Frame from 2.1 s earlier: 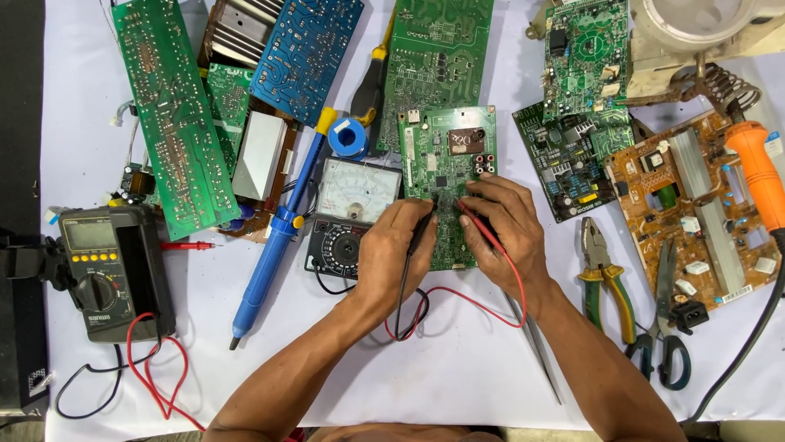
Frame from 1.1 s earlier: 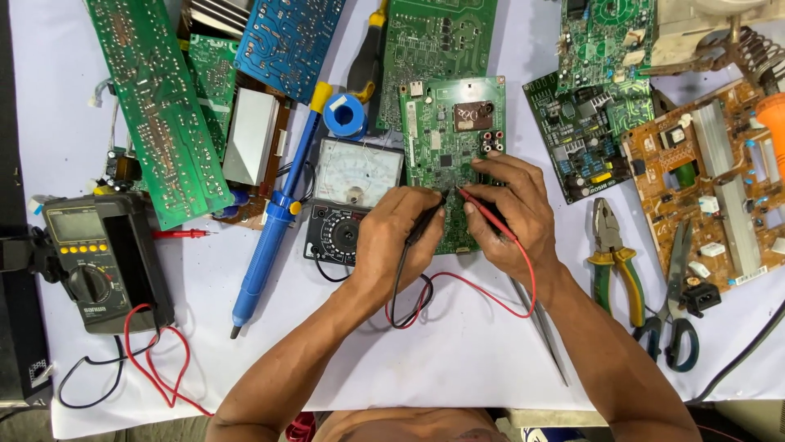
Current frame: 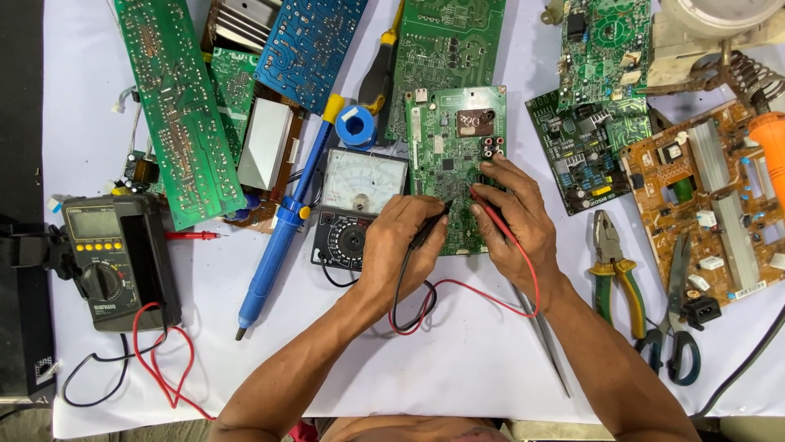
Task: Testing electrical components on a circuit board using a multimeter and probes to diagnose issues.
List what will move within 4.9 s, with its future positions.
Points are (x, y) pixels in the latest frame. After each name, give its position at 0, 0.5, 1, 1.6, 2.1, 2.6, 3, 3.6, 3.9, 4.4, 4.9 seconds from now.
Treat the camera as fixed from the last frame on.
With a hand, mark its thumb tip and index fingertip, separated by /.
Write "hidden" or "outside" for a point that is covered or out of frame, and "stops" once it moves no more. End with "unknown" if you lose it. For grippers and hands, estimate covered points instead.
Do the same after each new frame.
right hand: (474, 202)/(472, 185) (469, 210)/(469, 193) (467, 210)/(466, 194) (469, 208)/(465, 192) (469, 208)/(465, 191) (467, 207)/(465, 189) (460, 206)/(460, 190) (457, 204)/(456, 187) (459, 200)/(455, 184) stops

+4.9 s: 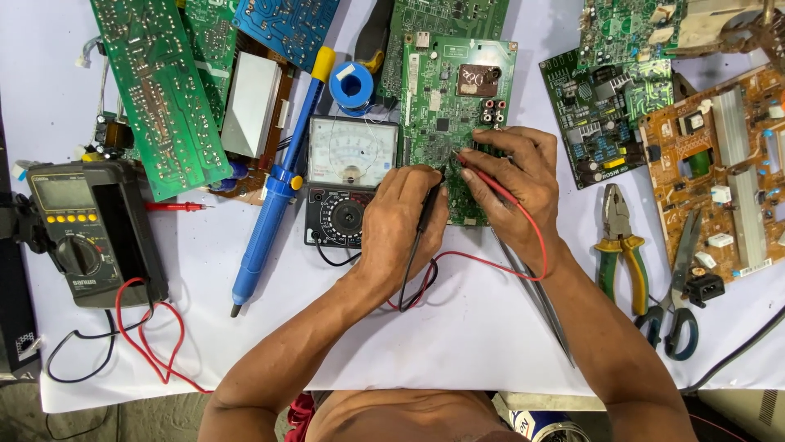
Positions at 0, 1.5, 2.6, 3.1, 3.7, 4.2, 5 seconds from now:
red multimeter probe: (489, 180) (493, 178) (492, 185) (491, 189) (489, 190) (498, 193) (487, 199)
black multimeter probe: (429, 205) (425, 201) (408, 199) (399, 196) stops
left hand: (443, 188)/(441, 179) (439, 185)/(440, 177) (427, 178)/(425, 177) stops
right hand: (463, 167)/(462, 150) (464, 165)/(461, 150) (462, 173)/(460, 156) (466, 173)/(464, 156) (467, 180)/(465, 159) (470, 175)/(464, 154) (458, 182)/(451, 164)

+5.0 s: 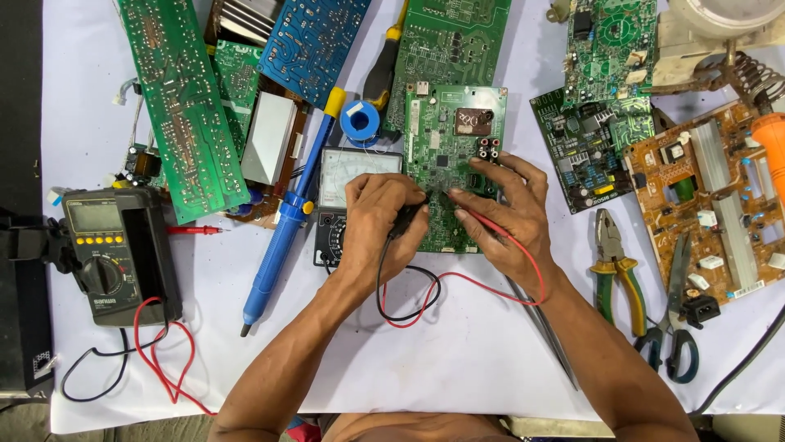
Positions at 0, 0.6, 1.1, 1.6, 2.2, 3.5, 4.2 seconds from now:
red multimeter probe: (486, 222) (459, 241) (487, 227) (489, 225) (489, 224) (495, 218) (497, 219)
right hand: (458, 207)/(451, 190) (441, 224)/(434, 210) (459, 205)/(458, 196) (462, 208)/(458, 200) (458, 211)/(456, 204) (467, 204)/(465, 193) (467, 202)/(462, 197)

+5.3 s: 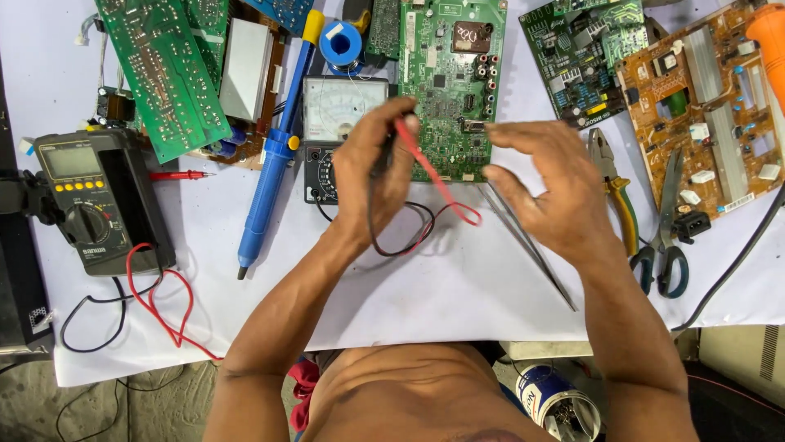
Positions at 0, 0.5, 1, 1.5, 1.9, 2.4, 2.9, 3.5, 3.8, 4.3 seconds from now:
red multimeter probe: (410, 142) (382, 146) (440, 146) (387, 138) (399, 125) (402, 107) (402, 113) stops
black multimeter probe: (384, 155) (378, 169) (424, 181) (371, 161) (384, 158) (385, 146) stops
long metal tweezers: (527, 244) (552, 230) (547, 140) (521, 162) (528, 157) (543, 159) stops
left hand: (413, 126)/(415, 101) (413, 130)/(432, 117) (441, 155)/(443, 127) (392, 119)/(413, 124) (401, 121)/(416, 127) (402, 113)/(418, 113) (400, 116)/(417, 106) (403, 117)/(417, 108) (403, 116)/(418, 106) (405, 113)/(417, 114)
right hand: (483, 168)/(490, 142) (544, 196)/(562, 180) (438, 181)/(442, 135) (464, 127)/(470, 106) (465, 123)/(467, 113) (468, 125)/(465, 120) stops

